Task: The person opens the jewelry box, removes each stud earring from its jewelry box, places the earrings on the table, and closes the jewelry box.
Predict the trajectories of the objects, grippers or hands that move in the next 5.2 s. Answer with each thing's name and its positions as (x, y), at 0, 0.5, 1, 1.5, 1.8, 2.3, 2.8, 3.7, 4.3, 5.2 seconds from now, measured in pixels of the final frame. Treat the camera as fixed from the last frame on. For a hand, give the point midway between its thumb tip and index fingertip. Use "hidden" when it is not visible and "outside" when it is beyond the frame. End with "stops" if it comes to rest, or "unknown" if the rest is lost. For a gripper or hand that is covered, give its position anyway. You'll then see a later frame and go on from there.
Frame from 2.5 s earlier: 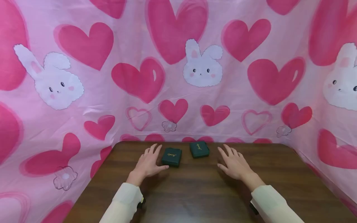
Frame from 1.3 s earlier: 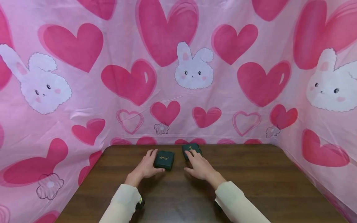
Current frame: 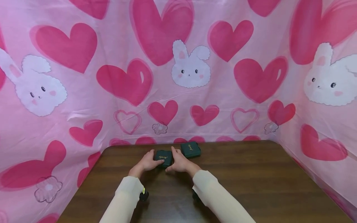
dark green jewelry box lid: (163, 157) (163, 157) (163, 156) (167, 156) (170, 156) (177, 159) (184, 163) (193, 172) (194, 174) (192, 175)
dark green jewelry box base: (163, 162) (163, 162) (164, 161) (168, 161) (171, 161) (178, 164) (184, 168) (193, 176) (195, 179) (192, 180)
left hand: (158, 157) (160, 159) (161, 158) (165, 157) (167, 158) (174, 162) (181, 166) (189, 175) (191, 178) (188, 181)
right hand: (168, 159) (168, 160) (168, 160) (172, 161) (175, 162) (181, 165) (189, 169) (199, 178) (200, 180) (191, 177)

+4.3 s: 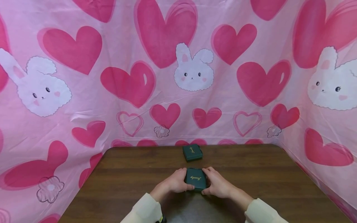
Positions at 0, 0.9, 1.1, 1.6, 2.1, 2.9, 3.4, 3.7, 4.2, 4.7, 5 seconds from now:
right hand: (202, 183) (193, 180) stops

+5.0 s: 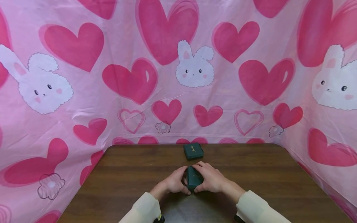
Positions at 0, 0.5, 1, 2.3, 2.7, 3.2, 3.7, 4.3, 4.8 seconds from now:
dark green jewelry box lid: (194, 177) (195, 176) (195, 176) (206, 177) (210, 176) (211, 174) (211, 172) (217, 169) (223, 166)
dark green jewelry box base: (192, 185) (192, 186) (192, 186) (195, 180) stops
right hand: (192, 181) (192, 180) (193, 179) (204, 180) (208, 179) (210, 177) (211, 174) (217, 171) (224, 168)

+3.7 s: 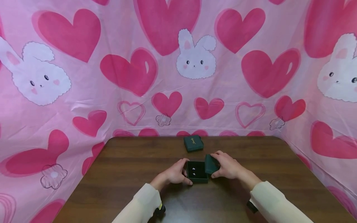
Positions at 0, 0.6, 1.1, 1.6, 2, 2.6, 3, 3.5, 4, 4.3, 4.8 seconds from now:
dark green jewelry box lid: (211, 165) (217, 162) (223, 159) (226, 158) (229, 159) (232, 159) (233, 158) stops
right hand: (211, 167) (217, 164) (224, 162) (228, 161) (231, 161) (234, 161) (235, 160) stops

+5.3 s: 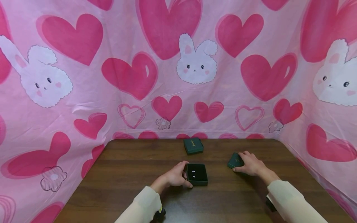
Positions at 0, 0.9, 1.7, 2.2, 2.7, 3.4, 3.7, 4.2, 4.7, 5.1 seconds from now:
right hand: (237, 164) (235, 165) (233, 164) (230, 163) (227, 164) (222, 164) (221, 165) (219, 166) (217, 167) (215, 168)

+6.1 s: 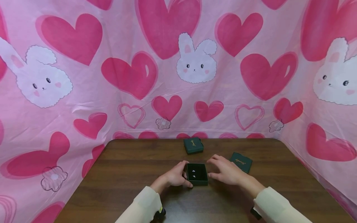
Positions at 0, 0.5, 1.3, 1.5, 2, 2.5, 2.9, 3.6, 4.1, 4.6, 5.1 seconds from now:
right hand: (208, 171) (204, 173) (201, 175) (200, 175) (198, 175) (196, 175) (194, 174) stops

